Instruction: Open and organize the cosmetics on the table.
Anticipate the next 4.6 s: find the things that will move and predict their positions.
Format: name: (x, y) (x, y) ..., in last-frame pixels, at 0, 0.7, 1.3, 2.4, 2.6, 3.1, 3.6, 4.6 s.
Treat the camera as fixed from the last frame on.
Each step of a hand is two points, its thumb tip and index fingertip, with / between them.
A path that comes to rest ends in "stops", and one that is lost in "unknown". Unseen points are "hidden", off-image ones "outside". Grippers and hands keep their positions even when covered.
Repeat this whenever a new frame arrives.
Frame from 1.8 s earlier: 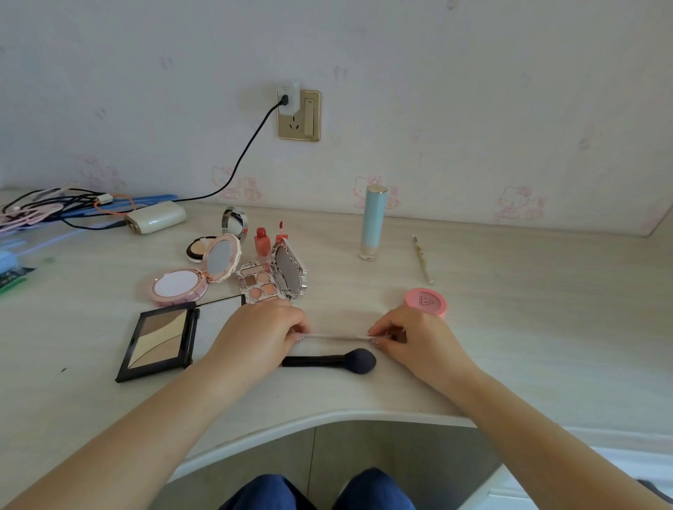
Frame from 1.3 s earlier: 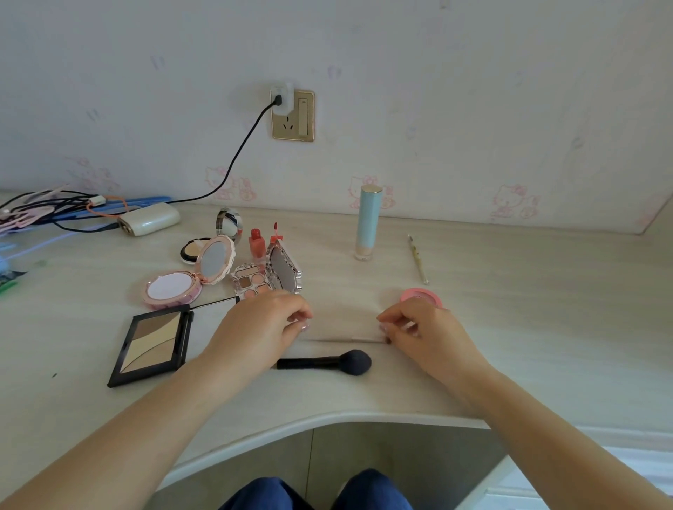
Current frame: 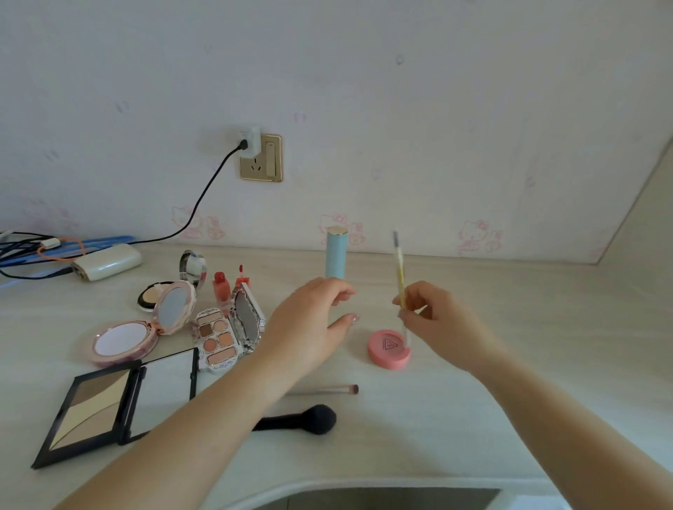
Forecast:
yellow eyebrow pencil: (402, 286) (370, 330) (342, 350) (283, 423) (282, 421) (281, 422) (293, 421) (293, 421)
black powder brush: (294, 422) (294, 422) (294, 422) (277, 404) (292, 404) stops
round pink blush compact: (388, 348) (388, 348) (388, 348) (388, 348) (388, 348) (388, 348) (388, 348) (398, 320)
left hand: (355, 316)/(355, 290) (330, 350)/(329, 338) (210, 407)/(219, 400) (258, 438)/(263, 422) (248, 443)/(258, 430) (253, 436)/(260, 413) (284, 407)/(287, 387) (394, 321)/(398, 299)
right hand: (400, 311)/(394, 307) (341, 338)/(327, 331) (340, 373)/(323, 369) (310, 433)/(304, 420) (312, 426)/(305, 415) (313, 426)/(306, 407) (336, 403)/(333, 390) (407, 340)/(405, 318)

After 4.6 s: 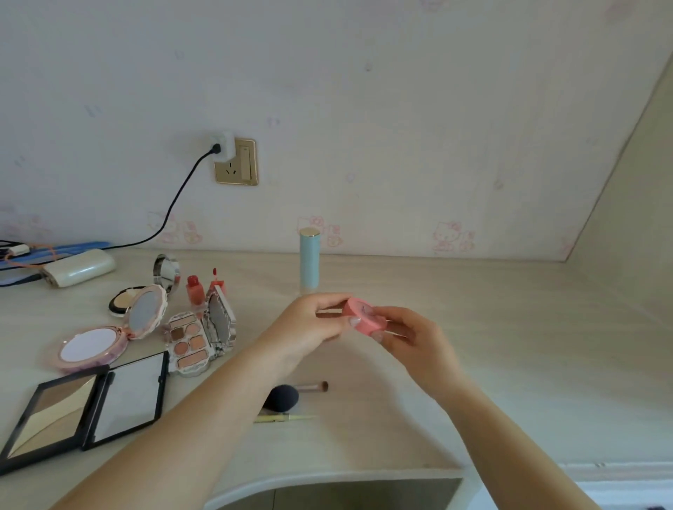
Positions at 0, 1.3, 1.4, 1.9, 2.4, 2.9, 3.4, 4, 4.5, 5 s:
round pink blush compact: (364, 317) (285, 294) (287, 290) (283, 267) (266, 291) (266, 298) (260, 300) (268, 292) stops
light blue pump bottle: (309, 273) (309, 273) (309, 273) (309, 273) (309, 273) (309, 273) (309, 273) (313, 271) (329, 246) (341, 233)
light blue bottle cap with gold top: (309, 243) (309, 243) (309, 243) (309, 243) (309, 243) (309, 243) (309, 243) (313, 241) (343, 213) (352, 189)
left hand: (360, 317)/(364, 296) (293, 275)/(292, 272) (288, 272)/(291, 267) (299, 291)/(284, 271) (265, 316)/(252, 297) (261, 318)/(253, 307) (280, 301)/(262, 288) (317, 269)/(305, 255) (341, 240)/(331, 234) (349, 227)/(342, 218)
right hand: (374, 336)/(370, 314) (307, 274)/(303, 279) (326, 267)/(311, 266) (334, 257)/(313, 252) (297, 276)/(288, 283) (293, 282)/(284, 294) (318, 279)/(311, 281) (307, 254)/(319, 233) (334, 224)/(339, 216) (335, 200)/(341, 197)

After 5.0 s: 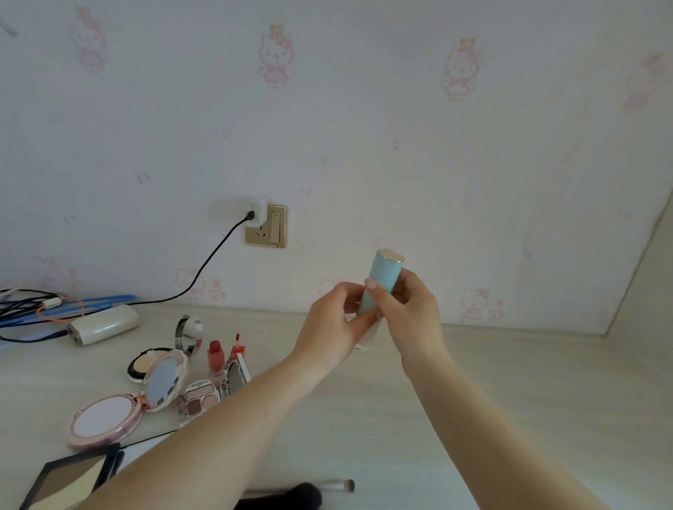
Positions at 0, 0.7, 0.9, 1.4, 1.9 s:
light blue pump bottle: (371, 308) (296, 290) (294, 301) (300, 322) (301, 323)
light blue bottle cap with gold top: (386, 268) (362, 290) (342, 316) (330, 344) (327, 344)
left hand: (381, 305)/(374, 294) (305, 284)/(292, 280) (304, 298)/(289, 292) (310, 320)/(302, 316) (313, 323)/(299, 312)
right hand: (369, 278)/(374, 275) (357, 293)/(366, 282) (340, 320)/(347, 298) (330, 350)/(332, 319) (327, 351)/(334, 320)

